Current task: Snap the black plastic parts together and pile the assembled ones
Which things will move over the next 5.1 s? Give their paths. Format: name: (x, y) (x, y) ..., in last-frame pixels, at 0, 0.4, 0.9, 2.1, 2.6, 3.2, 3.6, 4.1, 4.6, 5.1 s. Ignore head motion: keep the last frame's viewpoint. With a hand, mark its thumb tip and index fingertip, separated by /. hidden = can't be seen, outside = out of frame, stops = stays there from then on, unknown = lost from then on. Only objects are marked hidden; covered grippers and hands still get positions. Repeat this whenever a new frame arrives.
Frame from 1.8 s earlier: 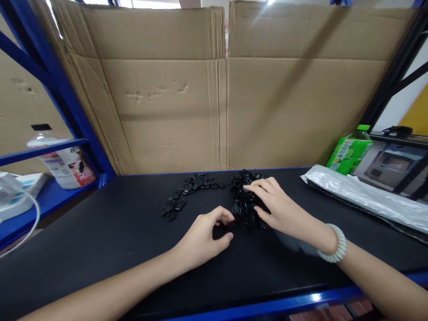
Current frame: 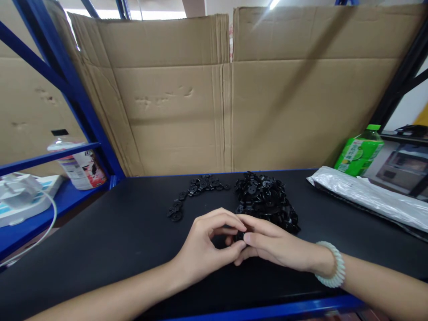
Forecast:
black plastic snap part: hidden hidden hidden (177, 204) (218, 199) (223, 186) (234, 181) (253, 174) (248, 227) (220, 193)
left hand: (242, 245)/(249, 237) (241, 246)/(252, 238) (240, 241)/(250, 237) (176, 213)/(178, 206) (217, 201)/(217, 198) (231, 191)/(225, 188) (233, 185)/(235, 189) (255, 181)/(253, 170) (249, 234)/(258, 224) (221, 200)/(215, 187)
right hand: (241, 238)/(227, 230) (240, 244)/(222, 236) (241, 242)/(220, 217) (262, 204)/(250, 197) (252, 214)/(243, 196) (271, 183)/(268, 180) (296, 154)/(294, 155) (275, 176)/(277, 181) (243, 233)/(255, 230) (241, 268)/(219, 253)

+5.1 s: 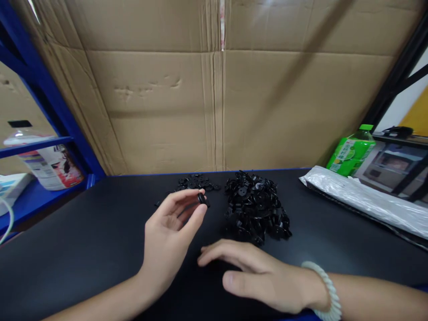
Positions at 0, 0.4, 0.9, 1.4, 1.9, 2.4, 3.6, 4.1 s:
black plastic snap part: (203, 199) (230, 243) (233, 252) (237, 255) (236, 243) (236, 226) hidden hidden
black plastic snap part: (159, 218) (159, 218) (159, 218) (159, 218) (159, 218) (159, 218) (166, 202) (221, 259)
left hand: (204, 207)/(198, 192) (229, 250)/(235, 241) (231, 261)/(242, 252) (235, 263)/(247, 255) (228, 237)/(235, 230) (218, 230)/(227, 237) (175, 211)/(172, 205) (231, 244)/(230, 240)
right hand: (220, 293)/(197, 271) (233, 248)/(216, 223) (239, 265)/(213, 224) (240, 268)/(209, 225) (237, 258)/(216, 216) (244, 242)/(230, 214) (263, 191)/(253, 183) (231, 269)/(211, 254)

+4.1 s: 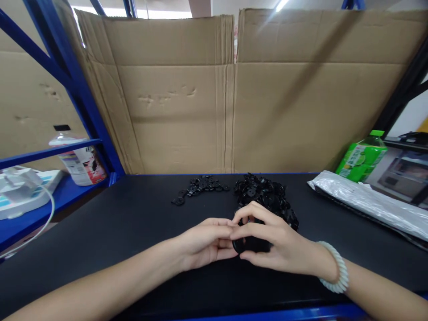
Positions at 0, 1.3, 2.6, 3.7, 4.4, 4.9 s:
black plastic snap part: (239, 243) (247, 243) (243, 224) hidden hidden hidden
black plastic snap part: (178, 202) (178, 202) (178, 202) (184, 197) (252, 238) (251, 239)
left hand: (245, 235)/(243, 232) (255, 256)/(255, 241) (226, 217)/(231, 209) (183, 203)/(184, 199) (251, 246)/(258, 234) (251, 245)/(263, 237)
right hand: (245, 256)/(228, 241) (251, 248)/(237, 229) (253, 241)/(234, 207) (273, 191)/(261, 186) (252, 240)/(233, 218) (255, 250)/(227, 218)

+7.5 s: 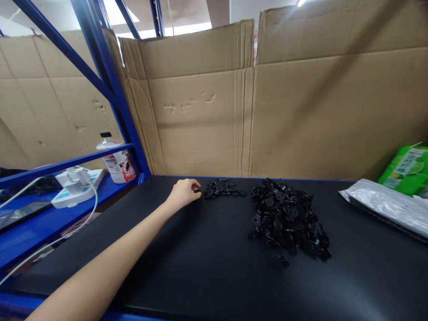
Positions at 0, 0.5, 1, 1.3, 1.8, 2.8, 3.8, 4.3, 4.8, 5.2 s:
black plastic snap part: (198, 189) (231, 199) (227, 201) (241, 222) (260, 257) (261, 265) (260, 256) hidden hidden hidden
left hand: (202, 190)/(201, 186) (234, 204)/(233, 197) (231, 207)/(231, 197) (242, 227)/(245, 219) (258, 279)/(273, 257) (265, 278)/(272, 272) (250, 251)/(249, 259) (238, 220)/(238, 221) (213, 193)/(214, 190) (216, 191)/(214, 188)

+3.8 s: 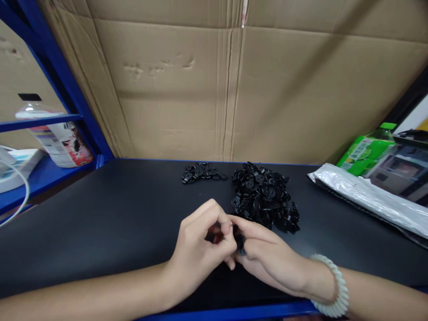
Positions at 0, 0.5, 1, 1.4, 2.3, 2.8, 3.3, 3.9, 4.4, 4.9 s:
black plastic snap part: hidden hidden (186, 175) (186, 174) (248, 235) (247, 245) hidden hidden hidden hidden
black plastic snap part: hidden hidden hidden hidden hidden hidden hidden (205, 195) (226, 200) (227, 207)
left hand: (228, 236)/(227, 244) (216, 205)/(216, 207) (190, 178)/(192, 175) (193, 176)/(191, 173) (253, 243)/(261, 236) (243, 239)/(257, 244) (218, 208)/(229, 194) (208, 197)/(211, 194) (228, 207)/(231, 197) (227, 213)/(228, 203)
right hand: (244, 262)/(224, 234) (264, 206)/(247, 187) (273, 183)/(260, 184) (265, 192)/(258, 214) (251, 244)/(224, 222) (250, 248)/(224, 236) (267, 203)/(245, 182) (273, 192)/(253, 187) (254, 239)/(256, 240) (238, 248)/(225, 236)

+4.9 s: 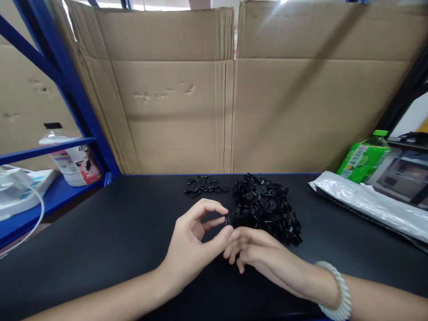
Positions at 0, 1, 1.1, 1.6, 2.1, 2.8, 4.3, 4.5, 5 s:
black plastic snap part: (227, 220) (240, 264) (240, 264) hidden hidden hidden hidden hidden hidden
black plastic snap part: hidden hidden hidden hidden (199, 198) (226, 226) (245, 265) (247, 263) hidden
left hand: (228, 226)/(228, 216) (239, 276)/(250, 268) (238, 269)/(249, 266) (221, 214)/(225, 206) (203, 206)/(203, 200) (225, 231)/(232, 221) (250, 273)/(260, 267) (249, 265)/(255, 265) (222, 216)/(225, 212)
right hand: (240, 261)/(227, 249) (247, 281)/(232, 261) (246, 279)/(232, 261) (260, 230)/(245, 209) (258, 256)/(232, 247) (235, 253)/(224, 229) (248, 279)/(239, 266) (245, 276)/(230, 259) (262, 223)/(248, 203)

